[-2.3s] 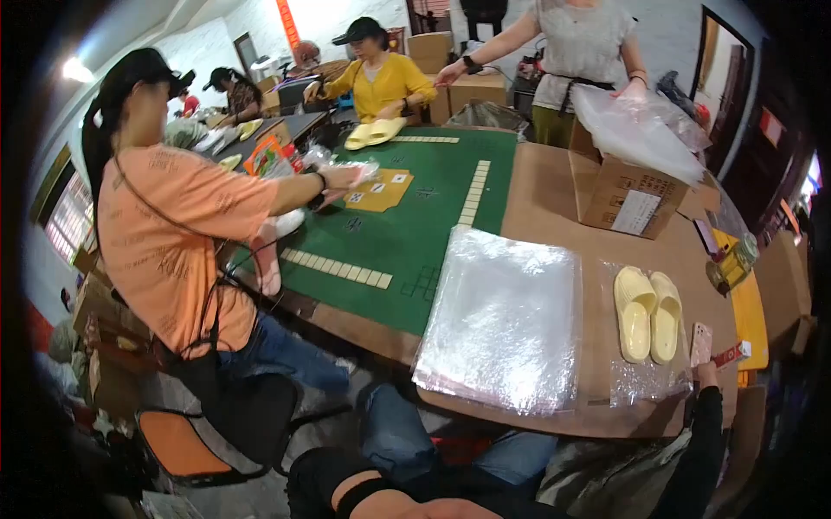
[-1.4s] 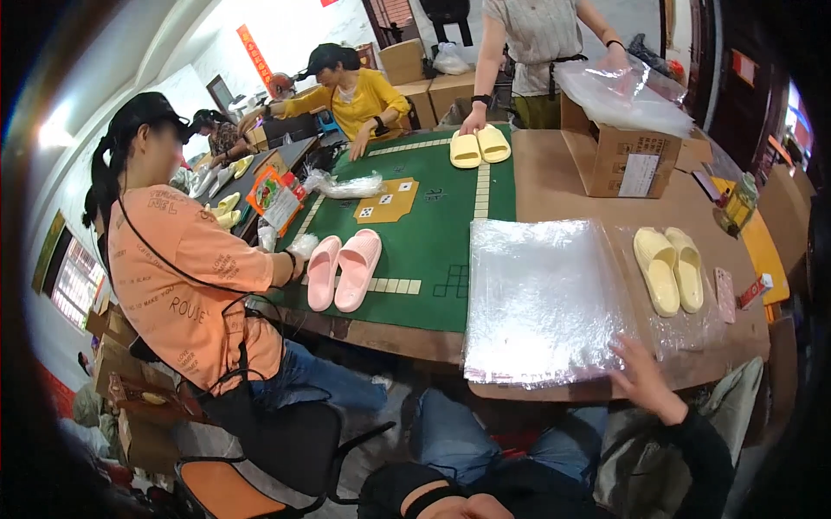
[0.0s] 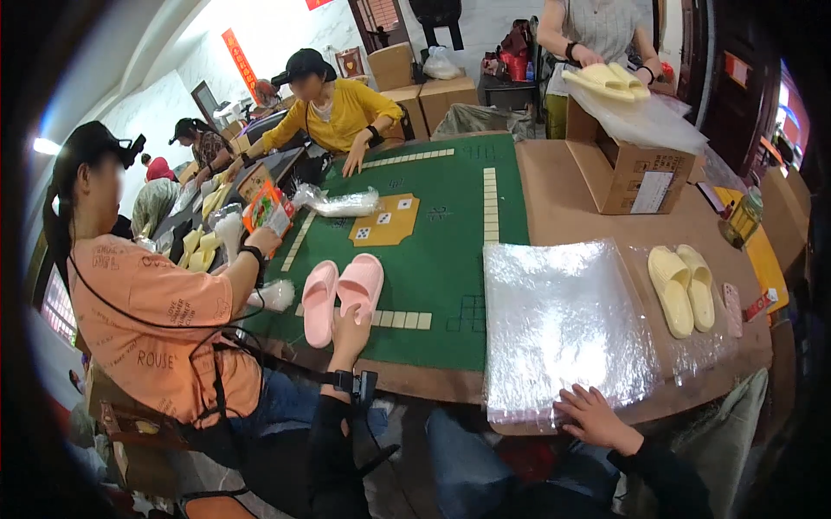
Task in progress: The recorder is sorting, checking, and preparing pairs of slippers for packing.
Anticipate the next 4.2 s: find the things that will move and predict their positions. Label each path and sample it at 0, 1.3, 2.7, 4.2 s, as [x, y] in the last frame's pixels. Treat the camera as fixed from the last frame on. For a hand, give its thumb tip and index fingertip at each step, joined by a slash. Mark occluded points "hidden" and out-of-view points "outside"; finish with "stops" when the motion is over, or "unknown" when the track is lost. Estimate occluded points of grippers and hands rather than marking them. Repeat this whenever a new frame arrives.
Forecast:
pair of pink slippers: [341, 296] [523, 328] [568, 330] [581, 350]
left hand: [367, 314]/[358, 304] [524, 329]/[513, 322] [552, 423]/[552, 403] [542, 419]/[545, 397]
right hand: [565, 428]/[557, 405] [562, 420]/[555, 397] [575, 363]/[569, 343] [579, 366]/[585, 341]

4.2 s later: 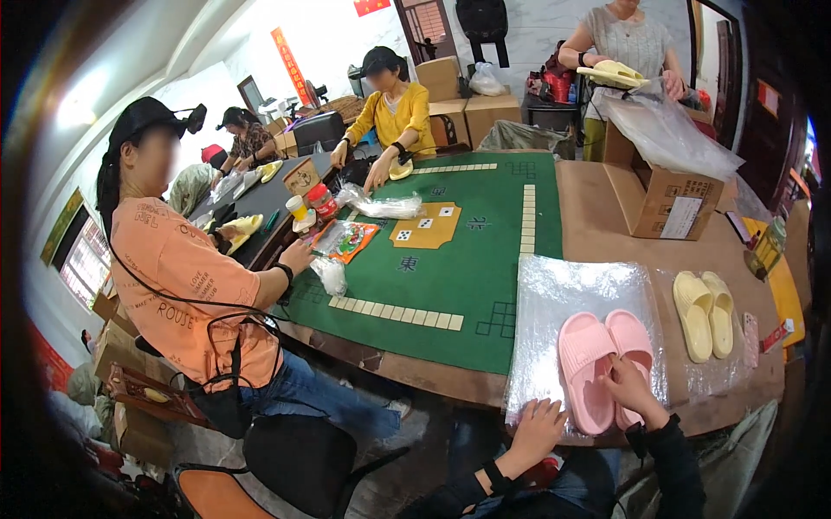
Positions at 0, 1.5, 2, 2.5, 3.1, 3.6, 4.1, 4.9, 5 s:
pair of pink slippers: [605, 367] [582, 469] [591, 441] [553, 314] [497, 290] [394, 267] stops
pair of yellow slippers: hidden [493, 304] [493, 304] [493, 304] [493, 304] [486, 307] [495, 306] [646, 344] [640, 344]
left hand: [559, 431]/[565, 409] [553, 410]/[560, 402] [538, 448]/[572, 462] [530, 416]/[538, 397] [467, 331]/[479, 315] [464, 324]/[438, 298] [476, 307]/[465, 313] [577, 416]/[577, 399] [576, 428]/[578, 409]
right hand: [602, 381]/[610, 358] [607, 488]/[591, 465] [608, 472]/[605, 449] [554, 364]/[567, 325] [515, 359]/[521, 309] [569, 432]/[569, 405] [564, 432]/[566, 403] [603, 382]/[607, 367] [596, 367]/[600, 354]

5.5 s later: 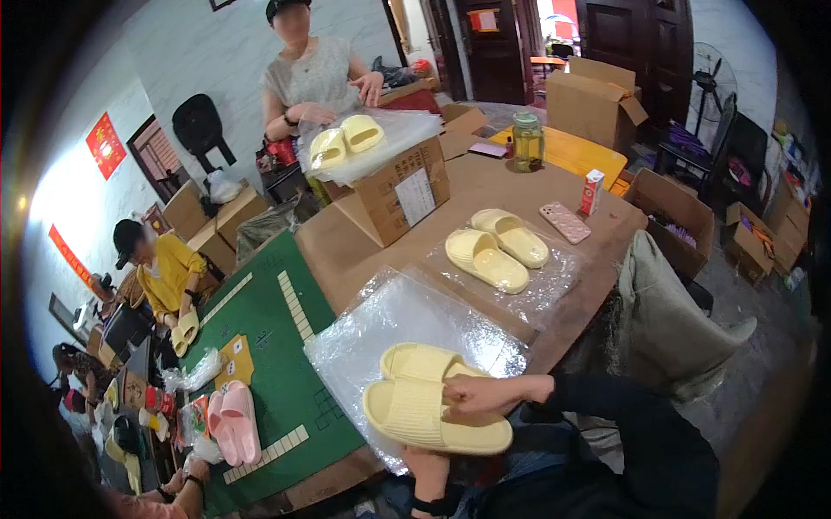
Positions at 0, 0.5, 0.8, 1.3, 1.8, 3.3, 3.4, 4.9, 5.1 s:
pair of yellow slippers: [435, 400] [498, 455] [497, 452] [477, 416] [448, 391] [428, 354] [428, 355] [435, 357] [435, 360]
clear plastic bag: [409, 350] [408, 363] [403, 365] [393, 370] [393, 383] [410, 362] [411, 362] [409, 368] [408, 370]
left hand: [452, 435]/[435, 419] [438, 427]/[426, 414] [431, 421]/[426, 415] [422, 424]/[414, 415] [441, 424]/[435, 413] [444, 436]/[431, 419] [443, 436]/[429, 418] [453, 431]/[447, 426] [458, 431]/[454, 429]
right hand: [451, 415]/[439, 401] [527, 456]/[519, 450] [541, 445]/[516, 446] [507, 415]/[507, 406] [472, 399]/[468, 387] [478, 451]/[441, 402] [479, 450]/[441, 402] [459, 399]/[446, 376] [443, 393]/[434, 367]

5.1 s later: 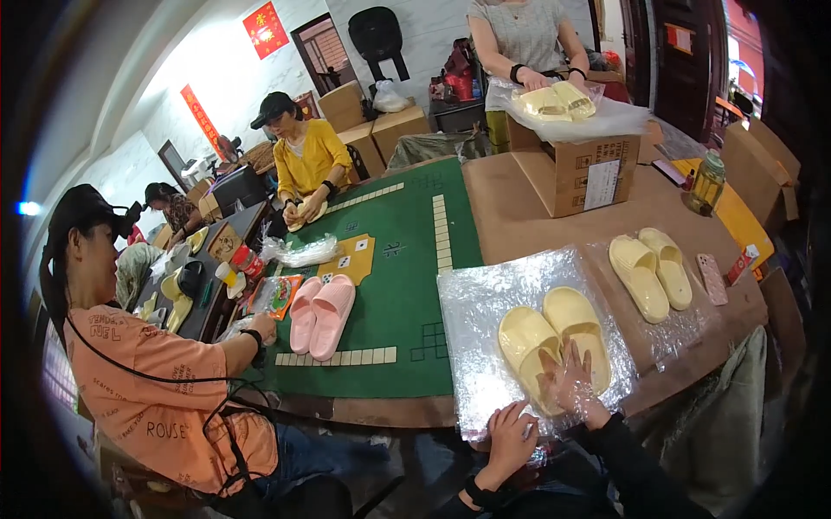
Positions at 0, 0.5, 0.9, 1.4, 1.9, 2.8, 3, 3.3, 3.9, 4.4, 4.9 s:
left hand: [536, 425]/[533, 421] [535, 423]/[532, 419] [540, 430]/[523, 397] [506, 428]/[501, 395] [523, 421]/[502, 389] [516, 423]/[516, 411] [509, 428]/[509, 413] [492, 433]/[497, 421] [507, 450]/[515, 429] [510, 443]/[512, 434] [498, 431]/[500, 424]

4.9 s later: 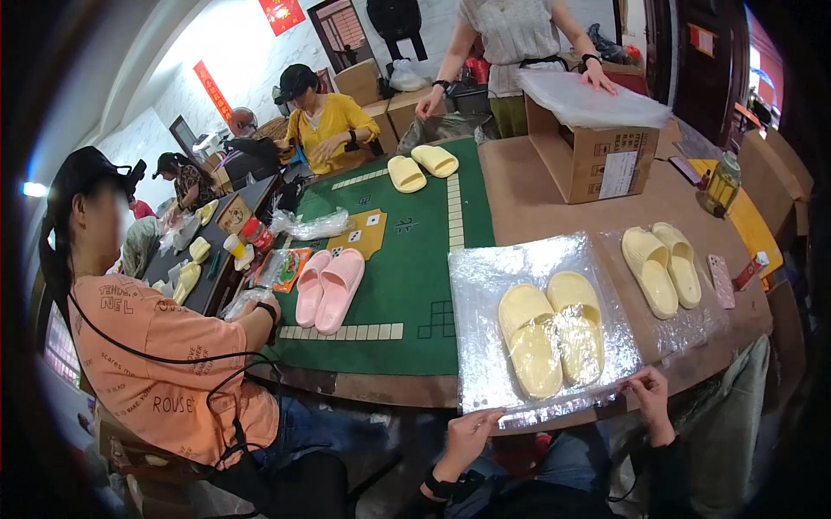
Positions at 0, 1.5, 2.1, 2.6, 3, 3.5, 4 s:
left hand: [498, 416]/[501, 409] [485, 396]/[486, 398] [474, 401]/[463, 384] [485, 402]/[481, 387] stops
right hand: [632, 381]/[632, 382] [614, 370]/[611, 378] [611, 371]/[609, 381] [602, 372]/[602, 382] stops

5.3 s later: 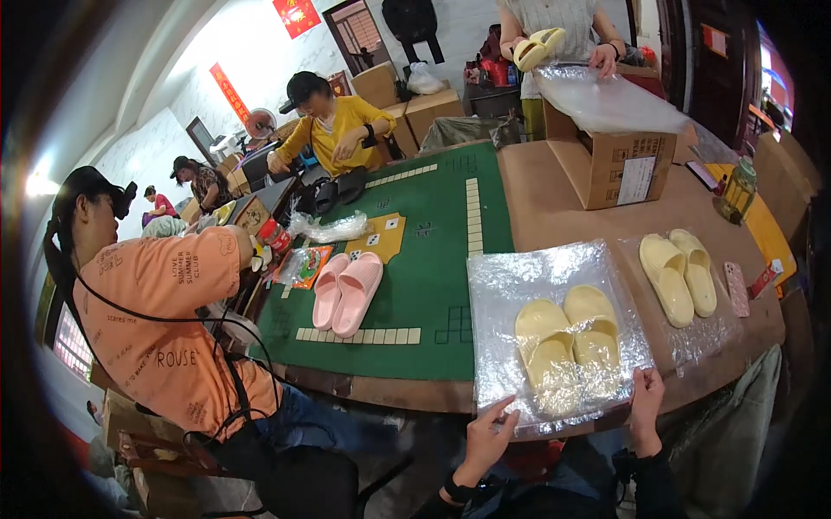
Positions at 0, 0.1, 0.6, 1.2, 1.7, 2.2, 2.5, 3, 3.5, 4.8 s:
left hand: [512, 412]/[509, 399] [527, 424]/[514, 401] [545, 435]/[550, 409] [535, 429]/[542, 405] [534, 429]/[541, 406] [535, 429]/[542, 406] [534, 429]/[541, 406] [533, 429]/[540, 406] [530, 422]/[536, 398] [527, 423]/[537, 400]

